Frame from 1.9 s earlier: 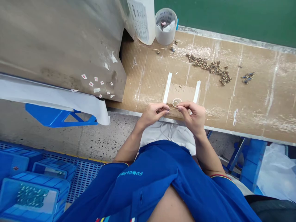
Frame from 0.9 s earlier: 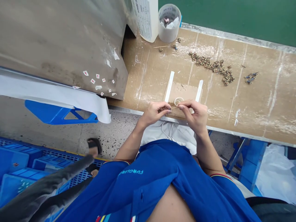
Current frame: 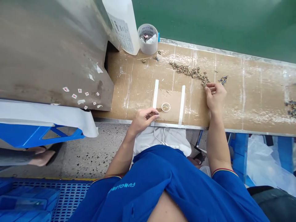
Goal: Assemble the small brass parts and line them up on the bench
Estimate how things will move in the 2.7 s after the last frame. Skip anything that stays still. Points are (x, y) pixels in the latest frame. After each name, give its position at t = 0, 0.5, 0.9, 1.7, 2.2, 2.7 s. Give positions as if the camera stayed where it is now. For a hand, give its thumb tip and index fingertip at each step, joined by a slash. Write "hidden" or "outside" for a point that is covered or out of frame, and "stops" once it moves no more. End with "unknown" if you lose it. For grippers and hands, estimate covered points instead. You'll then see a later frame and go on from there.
small blue-grey part: (159, 115) (159, 116) (162, 121) stops
small brass part: (206, 86) (200, 98) (169, 120) (164, 120) stops
left hand: (159, 115)/(158, 116) (159, 117)/(158, 118) (164, 121)/(160, 123) (163, 121)/(160, 124) (160, 119)/(158, 124) (161, 119)/(160, 121)
right hand: (206, 88)/(206, 87) (200, 100)/(199, 98) (168, 120)/(171, 120) (162, 121)/(164, 122) (162, 121)/(163, 125) (164, 119)/(163, 120)

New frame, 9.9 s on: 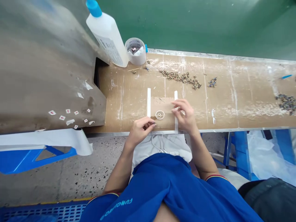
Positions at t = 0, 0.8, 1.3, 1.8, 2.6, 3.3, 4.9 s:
small brass part: hidden hidden (173, 122) (160, 127) (159, 128) (160, 126) hidden
left hand: (156, 124)/(155, 126) (154, 124)/(154, 126) (155, 126)/(158, 126) (158, 127)/(158, 130) (157, 128)/(157, 132) (158, 126)/(158, 130) unknown
right hand: (173, 107)/(170, 103) (194, 92)/(189, 94) (173, 123)/(171, 123) (160, 127)/(162, 125) (157, 129)/(160, 132) (159, 127)/(161, 127) (216, 95)/(216, 94)

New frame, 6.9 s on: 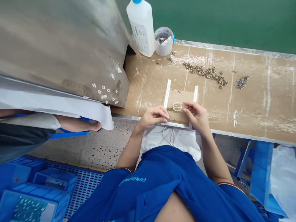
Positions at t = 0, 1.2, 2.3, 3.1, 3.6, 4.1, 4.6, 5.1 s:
thin wooden glue stick: (178, 107) (178, 114) (179, 112) (177, 106) stops
small brass part: hidden hidden hidden (224, 86) (217, 89) (209, 93) (199, 114) (176, 117)
left hand: (170, 122)/(168, 119) (173, 118)/(173, 118) (175, 118)/(173, 118) (171, 116)/(172, 117) (172, 116)/(172, 118) (172, 117)/(172, 118) (172, 117)/(172, 118) (174, 118)/(172, 120)
right hand: (183, 109)/(182, 105) (183, 110)/(180, 114) (183, 110)/(181, 112) (225, 86)/(223, 88) (218, 91)/(216, 92) (210, 94)/(209, 95) (198, 112)/(198, 112) (177, 117)/(178, 117)

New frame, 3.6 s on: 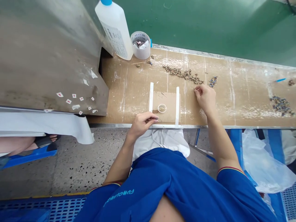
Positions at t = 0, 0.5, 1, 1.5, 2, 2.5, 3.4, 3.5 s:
small brass part: (195, 89) (188, 93) (183, 114) (162, 120) (161, 121) stops
right hand: (196, 92)/(194, 92) (190, 94)/(189, 95) (182, 112)/(182, 112) (163, 119)/(164, 119) (160, 121)/(162, 122) (158, 122)/(161, 125) stops

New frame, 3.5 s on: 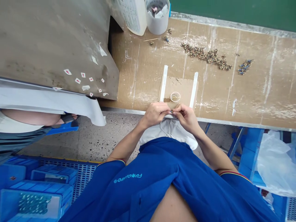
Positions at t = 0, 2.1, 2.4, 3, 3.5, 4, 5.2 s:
left hand: (170, 110)/(168, 115) (36, 60)/(40, 64) (92, 130)/(85, 132) (171, 113)/(164, 110) (170, 107)/(169, 107) stops
right hand: (171, 111)/(175, 115) (238, 86)/(233, 89) (237, 86)/(234, 89) (200, 95)/(201, 94) (175, 94)/(173, 97) (185, 92)/(183, 95) (178, 98)/(176, 100)

